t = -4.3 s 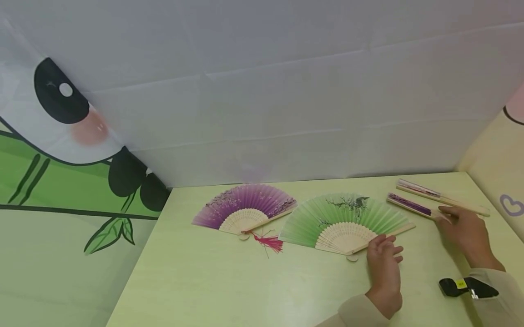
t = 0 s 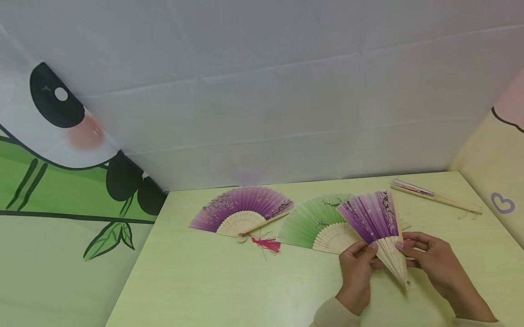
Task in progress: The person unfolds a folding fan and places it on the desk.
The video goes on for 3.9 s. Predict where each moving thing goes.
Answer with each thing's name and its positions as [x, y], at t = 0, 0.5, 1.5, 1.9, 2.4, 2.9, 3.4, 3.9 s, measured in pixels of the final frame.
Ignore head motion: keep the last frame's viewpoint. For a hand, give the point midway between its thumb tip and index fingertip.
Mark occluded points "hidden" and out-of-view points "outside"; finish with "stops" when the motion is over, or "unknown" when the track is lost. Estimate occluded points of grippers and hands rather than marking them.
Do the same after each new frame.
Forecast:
purple floral folding fan: [381, 232] [383, 229] [389, 222] [391, 220] [394, 219] [399, 217] [407, 217] [420, 220]
left hand: [368, 241] [365, 239] [360, 236] [358, 237] [357, 235] [359, 236] [364, 241] [374, 246]
right hand: [389, 237] [393, 236] [412, 234] [417, 235] [421, 236] [427, 237] [440, 243] [456, 247]

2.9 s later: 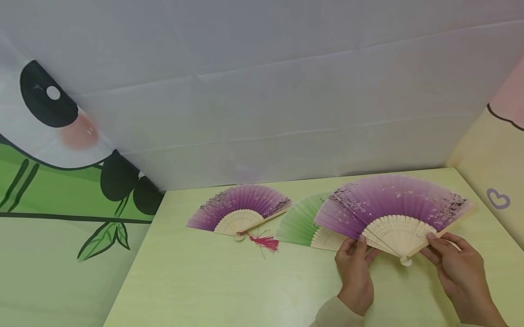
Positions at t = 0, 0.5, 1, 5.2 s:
purple floral folding fan: [396, 214] [404, 214] [417, 217] [440, 243]
left hand: [356, 234] [361, 239] [372, 243] [381, 264]
right hand: [423, 234] [437, 239] [452, 244] [500, 263]

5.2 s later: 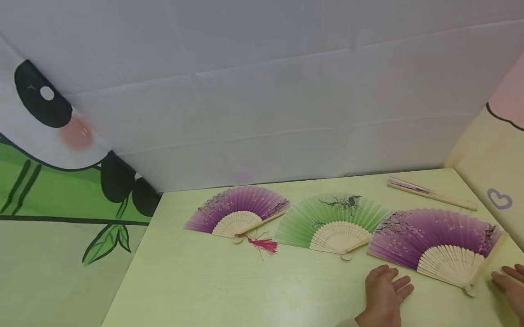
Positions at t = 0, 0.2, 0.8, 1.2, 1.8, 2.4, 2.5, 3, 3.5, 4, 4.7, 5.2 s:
white folding fan with red blossoms: [430, 193] [430, 193] [430, 193] [430, 193] [430, 193] [430, 193] [430, 193] [430, 193] [430, 193] [429, 193] [422, 192] [412, 188]
left hand: [381, 267] [380, 267] [380, 253] [377, 239] [373, 230] [377, 225] [377, 224] [378, 221] [382, 217] [384, 216] [386, 212] [385, 210]
right hand: [499, 265] [498, 258] [476, 235] [459, 217] [449, 202] [442, 190] [442, 188] [436, 187] [430, 191] [430, 195] [421, 195] [408, 191]

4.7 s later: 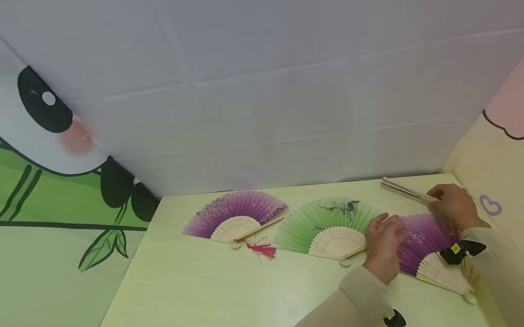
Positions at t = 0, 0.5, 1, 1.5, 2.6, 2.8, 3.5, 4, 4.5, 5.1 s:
white folding fan with red blossoms: [421, 197] [410, 193] [397, 199] [389, 209] [382, 232] [380, 234] [373, 235] [369, 229] [366, 226] [360, 224]
left hand: [385, 217] [383, 214] [379, 208] [381, 208] [374, 231] [372, 234] [364, 237] [359, 236] [351, 236] [339, 234]
right hand: [420, 200] [407, 196] [393, 203] [385, 213] [377, 230] [375, 232] stops

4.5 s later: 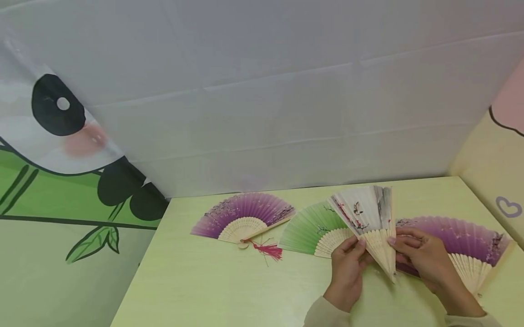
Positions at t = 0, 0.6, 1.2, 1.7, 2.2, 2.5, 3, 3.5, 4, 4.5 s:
white folding fan with red blossoms: [371, 226] [365, 224] [352, 219] [342, 217] [333, 214] [326, 213] [312, 212] [298, 212] [285, 216] [274, 223]
left hand: [357, 236] [345, 235] [321, 233] [308, 230] [296, 230] [290, 230] [276, 232] [262, 234] [246, 239] [234, 249]
right hand: [380, 233] [379, 234] [368, 233] [359, 231] [350, 232] [346, 234] [333, 235] [319, 238] [304, 238] [292, 244]

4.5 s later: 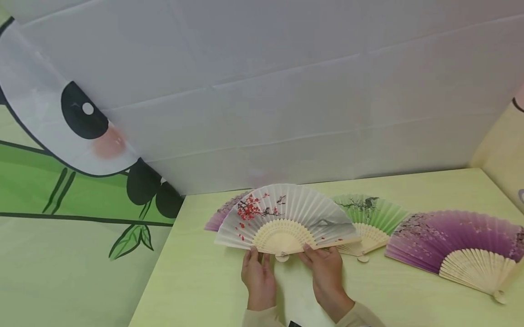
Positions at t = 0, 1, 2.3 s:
white folding fan with red blossoms: [284, 219] [265, 243] [265, 259]
left hand: [245, 244] [225, 265] [218, 272]
right hand: [302, 240] [281, 262] [282, 276]

